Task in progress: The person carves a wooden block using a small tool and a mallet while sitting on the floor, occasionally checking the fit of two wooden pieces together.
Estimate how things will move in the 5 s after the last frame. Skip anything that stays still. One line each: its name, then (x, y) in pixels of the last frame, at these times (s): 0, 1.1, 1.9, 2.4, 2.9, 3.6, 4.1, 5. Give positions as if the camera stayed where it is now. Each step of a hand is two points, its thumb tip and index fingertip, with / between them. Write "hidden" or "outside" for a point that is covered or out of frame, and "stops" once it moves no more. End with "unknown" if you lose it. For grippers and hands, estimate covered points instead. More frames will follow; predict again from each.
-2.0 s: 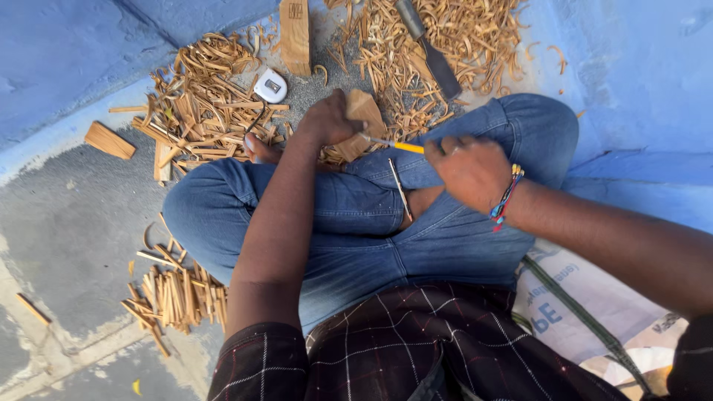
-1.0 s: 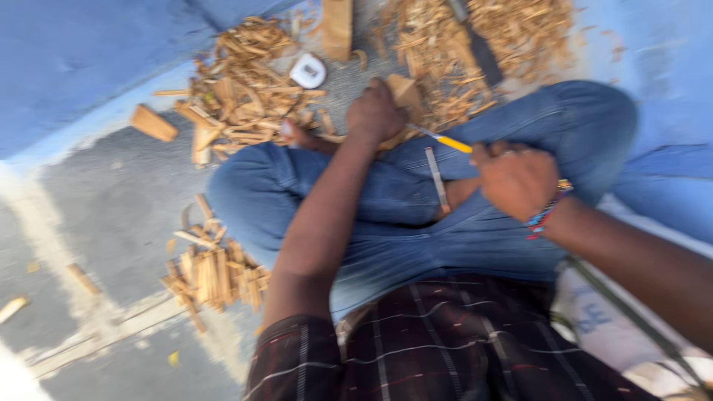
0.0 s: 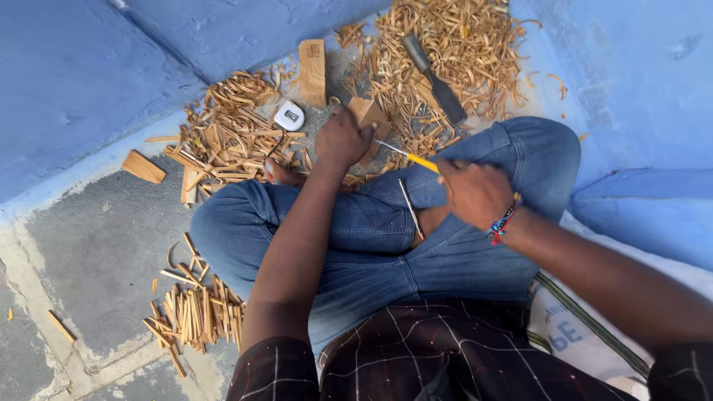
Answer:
square wooden block with screw: (369, 123) (368, 95) (361, 88) (375, 93) (390, 83) (350, 46) stops
yellow and green screwdriver: (423, 163) (417, 159) (391, 76) (379, 82) (363, 89) stops
narrow stamped wooden piece: (312, 72) (312, 72) (312, 72) (312, 72) (310, 46) (318, 72) (323, 73) (325, 75)
left hand: (374, 122)/(335, 101) (371, 97)/(344, 90) (332, 82)/(355, 87) (354, 81)/(365, 107) (332, 86)/(303, 11) (338, 99)/(299, 42) (340, 102)/(303, 38) (339, 107)/(308, 43)
right hand: (442, 179)/(439, 167) (432, 172)/(417, 188) (393, 92)/(395, 78) (395, 70)/(365, 73) (400, 76)/(378, 62) (359, 9)/(336, 28) (351, 10)/(329, 31) (354, 10)/(336, 26)

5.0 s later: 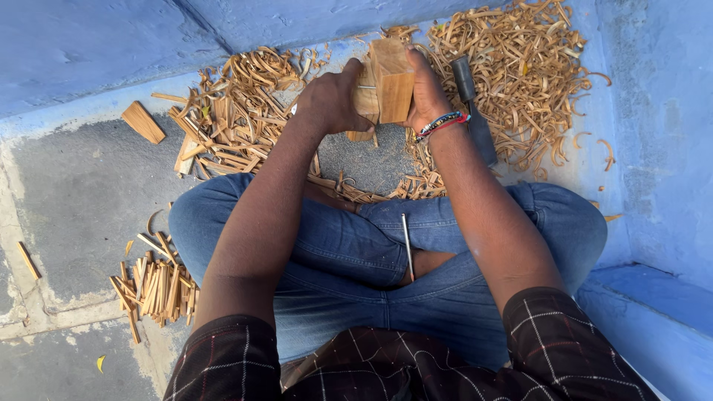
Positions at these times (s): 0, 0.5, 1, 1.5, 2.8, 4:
square wooden block with screw: (392, 80) (410, 57) (391, 88) (392, 159) (394, 152) (404, 113)
yellow and green screwdriver: (395, 125) (395, 125) (395, 125) (413, 106) (436, 207) (461, 145)
narrow stamped wooden piece: (363, 100) (354, 88) stops
left hand: (368, 134)/(356, 65) (363, 122)/(346, 50) (388, 133)/(364, 53) (363, 186)/(399, 112) (388, 160)/(400, 115) (390, 94)/(397, 91)
right hand: (410, 47)/(389, 57) (442, 41)/(413, 35) (422, 77)/(416, 85) (429, 125)/(436, 116) (456, 230)/(453, 213) (467, 187)/(465, 182)

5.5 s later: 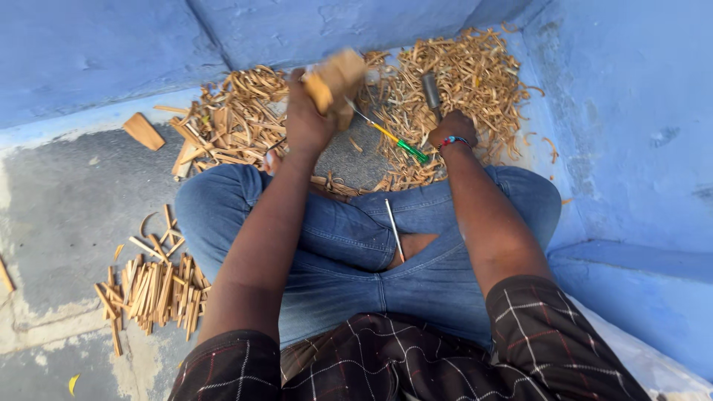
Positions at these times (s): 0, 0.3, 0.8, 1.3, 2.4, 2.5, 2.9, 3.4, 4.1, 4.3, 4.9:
square wooden block with screw: (335, 80) (354, 90) (337, 92) (343, 81) (348, 83) (349, 85) (344, 83) (347, 85) (340, 87) (342, 93) (343, 73)
wide dark metal chisel: (436, 109) (437, 108) (410, 87) (369, 112) (418, 87) (394, 94) (382, 79) (382, 90) (424, 97) (421, 97) (416, 100)
left hand: (335, 105)/(303, 73) (348, 111)/(326, 75) (355, 132)/(330, 73) (352, 113)/(331, 46) (357, 115)/(326, 47) (356, 116)/(326, 48) (353, 115)/(322, 47) (356, 115)/(327, 49) (342, 92)/(319, 49) (334, 83)/(333, 68) (343, 81)/(323, 38)
right hand: (435, 130)/(453, 118) (436, 124)/(449, 119) (407, 104)/(407, 96) (370, 142)/(373, 126) (406, 122)/(408, 115) (392, 137)/(394, 120) (388, 130)/(388, 112) (381, 122)/(378, 107) (401, 116)/(403, 115) (400, 115)/(400, 117) (396, 118)/(397, 119)

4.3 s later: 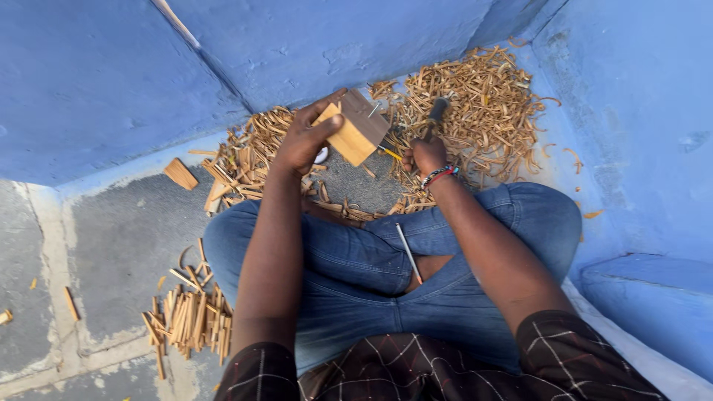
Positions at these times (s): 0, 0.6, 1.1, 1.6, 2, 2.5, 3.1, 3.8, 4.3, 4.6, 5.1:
square wooden block with screw: (352, 127) (351, 109) (365, 95) (369, 91) (380, 109) (382, 117) (383, 124) (343, 118) (344, 115) (344, 113) (349, 116)
wide dark metal chisel: (432, 123) (424, 130) (400, 116) (447, 105) (461, 95) (418, 112) (375, 195) (392, 128) (377, 126) (414, 89) (420, 107)
left hand: (343, 119)/(343, 105) (352, 116)/(332, 81) (361, 133)/(355, 103) (378, 115)/(358, 63) (357, 87)/(360, 95) (351, 93)/(362, 122) (385, 136)/(375, 94) (335, 81)/(318, 108) (331, 94)/(320, 96) (333, 95)/(320, 98) (337, 93)/(326, 98)
right hand: (414, 141)/(414, 143) (409, 144)/(411, 145) (400, 145)/(396, 135) (409, 121)/(412, 120) (417, 104)/(416, 110) (409, 135)/(410, 131) (409, 133)/(395, 138) (405, 135)/(407, 129) (388, 152)/(386, 142) (417, 131)/(420, 109) (414, 139)/(415, 116)

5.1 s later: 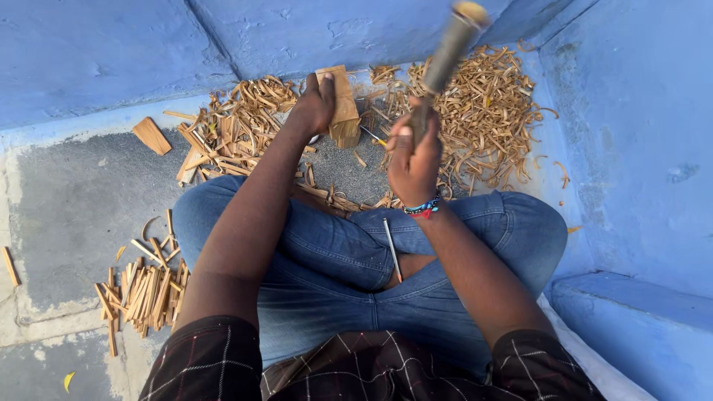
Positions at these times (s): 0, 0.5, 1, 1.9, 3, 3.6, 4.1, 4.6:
square wooden block with screw: (338, 98) (343, 108) (344, 109) (345, 104) (338, 90) (349, 77) (357, 59) (352, 51)
yellow and green screwdriver: (383, 144) (383, 144) (383, 144) (407, 126) (378, 105) (385, 112) (379, 139) (379, 127)
wide dark metal chisel: (430, 95) (403, 106) (413, 138) (427, 125) stops
left hand: (327, 71)/(314, 76) (350, 106)/(336, 71) (363, 138)/(331, 68) (342, 142)/(316, 70) (355, 118)/(312, 64) (341, 91)/(341, 56) (350, 75)/(359, 42) (341, 73)/(351, 44)
right hand: (405, 132)/(409, 108) (408, 144)/(417, 123) (423, 152)/(441, 140) (402, 132)/(410, 129) (374, 120)/(368, 121) (381, 139)/(385, 125) (382, 170)/(387, 148) (379, 160)/(379, 138)

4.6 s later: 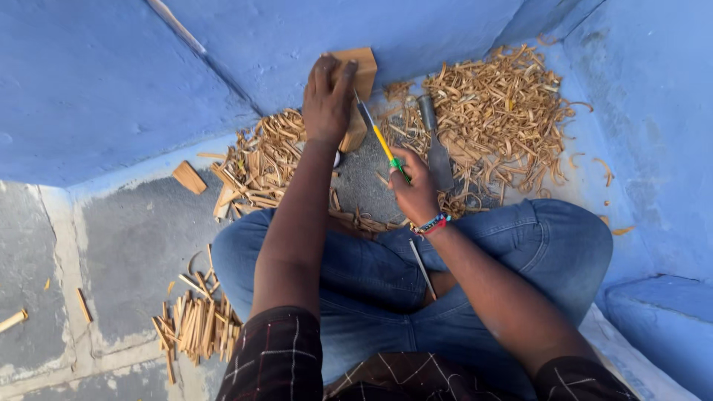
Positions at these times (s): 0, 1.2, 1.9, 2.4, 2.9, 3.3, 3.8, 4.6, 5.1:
square wooden block with screw: (354, 75) (352, 81) (361, 101) (353, 82) (384, 90) (356, 71) (366, 71) (380, 73) (380, 73)
yellow and green screwdriver: (382, 141) (385, 117) (407, 107) (425, 109) (427, 77) (416, 89) (401, 105) (392, 146) (393, 151)
left hand: (348, 96)/(353, 68) (341, 92)/(320, 43) (349, 110)/(344, 111) (345, 100)/(321, 87) (375, 118)/(357, 80) (353, 97)/(340, 57) (359, 93)/(356, 62) (376, 106)/(390, 111) (379, 113)/(391, 109)
right hand: (392, 173)/(390, 152) (379, 134)/(380, 133) (386, 128)/(391, 122) (403, 123)/(413, 118) (396, 107)/(413, 85) (396, 112)/(403, 94) (399, 137)/(405, 114) (395, 171)/(397, 151) (394, 174)/(394, 156)

